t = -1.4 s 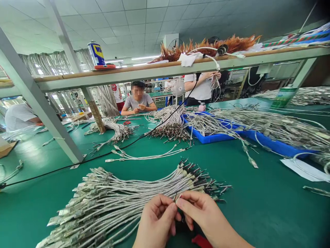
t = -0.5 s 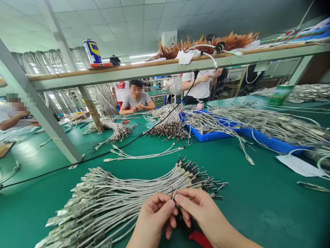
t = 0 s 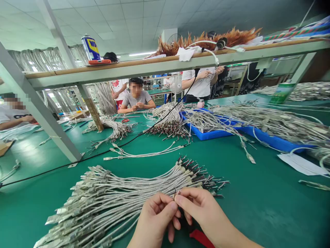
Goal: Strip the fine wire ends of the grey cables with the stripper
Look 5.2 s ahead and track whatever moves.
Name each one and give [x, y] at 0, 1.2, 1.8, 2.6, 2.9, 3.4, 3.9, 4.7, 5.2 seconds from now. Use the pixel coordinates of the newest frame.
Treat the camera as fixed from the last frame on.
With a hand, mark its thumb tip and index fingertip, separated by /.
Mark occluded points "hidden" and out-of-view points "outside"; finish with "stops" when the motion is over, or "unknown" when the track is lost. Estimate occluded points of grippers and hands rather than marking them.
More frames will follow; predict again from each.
grey cable with clear plug: [174, 196] [175, 201] [173, 199] [174, 197] [173, 198] [173, 198] [174, 199] outside outside
left hand: [178, 199]/[174, 208] [184, 203]/[178, 214] [176, 198]/[177, 208] [176, 201]/[176, 200] [172, 198]/[174, 207] [173, 196]/[173, 208] [176, 199]/[177, 210] [174, 196]/[176, 208] [174, 195]/[174, 203]
right hand: [171, 194]/[178, 211] [172, 194]/[177, 210] [173, 194]/[177, 206] [175, 188]/[178, 199] [174, 191]/[176, 200] [174, 195]/[175, 200] stops

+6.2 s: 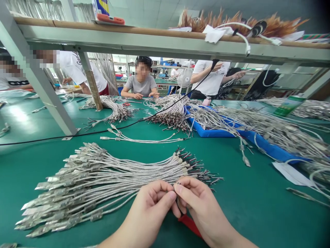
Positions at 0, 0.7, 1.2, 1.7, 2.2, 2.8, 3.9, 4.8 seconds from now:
grey cable with clear plug: [174, 187] [89, 242] [88, 239] [89, 241] [89, 240] [89, 240] [84, 243] outside
left hand: [181, 190]/[180, 200] [175, 189]/[178, 198] [172, 185]/[170, 195] [175, 185]/[170, 196] [175, 188]/[173, 198] [172, 183]/[169, 191] [172, 185]/[168, 192] [164, 176]/[159, 187]
right hand: [174, 183]/[177, 194] [173, 183]/[175, 193] [180, 176]/[172, 187] [171, 184]/[167, 189] [172, 183]/[172, 195] [175, 179]/[173, 189] [171, 181]/[174, 197] [191, 240]/[179, 192]

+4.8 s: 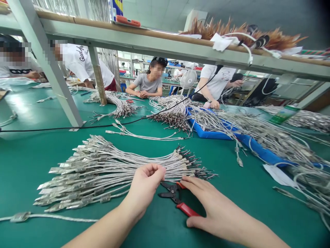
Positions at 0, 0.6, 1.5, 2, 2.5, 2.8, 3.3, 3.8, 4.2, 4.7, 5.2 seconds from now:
grey cable with clear plug: [88, 220] [82, 224] [84, 220] [98, 213] [100, 211] [90, 212] [86, 214] stops
red-handled wire stripper: [178, 199] [188, 198] [199, 183] [183, 158] [177, 165] [166, 170] [163, 172] stops
left hand: [169, 166]/[163, 175] [166, 165]/[161, 174] [167, 165]/[162, 175] [171, 170]/[167, 176] [165, 163]/[162, 170] [154, 154]/[151, 163] stops
right hand: [188, 221]/[179, 182] [192, 201]/[189, 192] [204, 184]/[196, 194] [172, 167]/[171, 168] [173, 171]/[170, 171] [169, 173]/[166, 185] [165, 176]/[167, 190] [164, 178]/[166, 186] [164, 178]/[165, 183] [164, 177]/[166, 185] [163, 177]/[163, 181]

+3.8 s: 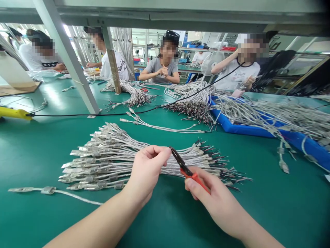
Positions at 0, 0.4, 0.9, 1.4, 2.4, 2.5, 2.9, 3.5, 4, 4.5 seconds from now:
grey cable with clear plug: [97, 203] [97, 204] [98, 204] [97, 204] [97, 204] [96, 204] [112, 203] [115, 202] [116, 202] [106, 201]
red-handled wire stripper: [187, 172] [187, 173] [187, 173] [187, 173] [188, 173] [187, 173] [213, 161] [217, 161] [215, 163] [201, 168]
left hand: [172, 147]/[168, 157] [173, 149]/[170, 156] [172, 148]/[170, 157] [173, 149]/[171, 157] [174, 148]/[172, 155] [174, 148]/[172, 154] [191, 167]/[188, 173] [196, 174]/[196, 182] [196, 173]/[194, 180] [180, 159]/[176, 165]
right hand: [184, 176]/[185, 185] [184, 176]/[184, 182] [184, 175]/[185, 184] [183, 175]/[181, 178] [184, 177]/[180, 175] [184, 175]/[181, 171] [195, 170]/[193, 162] [197, 171]/[195, 163] [197, 172]/[195, 165] [190, 175]/[188, 173]

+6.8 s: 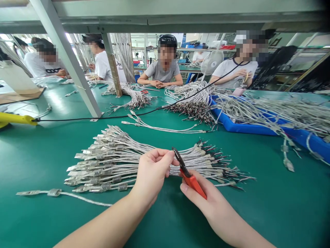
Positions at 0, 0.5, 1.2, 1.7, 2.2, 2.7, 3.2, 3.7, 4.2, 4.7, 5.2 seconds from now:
red-handled wire stripper: [187, 174] [188, 174] [189, 174] [189, 174] [189, 174] [189, 173] [189, 174] [189, 174] [191, 175] [194, 171] [194, 190]
left hand: [176, 150]/[176, 157] [176, 149]/[176, 157] [175, 149]/[176, 158] [176, 149]/[176, 157] [173, 148]/[168, 154] [178, 151]/[174, 157] [179, 151]/[175, 158] [178, 151]/[177, 157] [178, 150]/[176, 158] [179, 152]/[177, 160] [166, 141]/[164, 145]
right hand: [181, 180]/[178, 177] [182, 179]/[180, 177] [183, 178]/[180, 175] [184, 177]/[182, 176] [183, 177]/[182, 176] [183, 177]/[182, 179] [184, 177]/[183, 180] [184, 179]/[182, 177] [184, 177]/[181, 168] [190, 175]/[188, 162] [197, 200]/[188, 176]

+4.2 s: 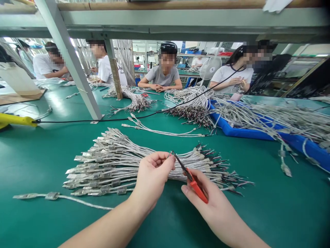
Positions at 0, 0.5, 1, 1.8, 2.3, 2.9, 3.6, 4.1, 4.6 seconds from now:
grey cable with clear plug: [104, 208] [106, 205] [100, 206] [124, 201] [124, 199] [124, 198] [125, 199] [115, 204] [115, 202]
red-handled wire stripper: [190, 178] [193, 174] [193, 193] [201, 226] stops
left hand: [178, 154]/[175, 161] [179, 156]/[176, 163] [166, 144]/[164, 148] [191, 183]/[199, 186] [191, 181]/[194, 186] [197, 173]/[192, 183] [201, 181]/[192, 194] [194, 175]/[190, 186] [197, 179]/[197, 185]
right hand: [184, 181]/[181, 171] [189, 179]/[188, 165] [196, 203]/[187, 180] [201, 183]/[194, 179] [213, 176]/[210, 180] [228, 155]/[223, 170] [204, 184]/[196, 186] [266, 143]/[265, 147] [204, 173]/[199, 171]

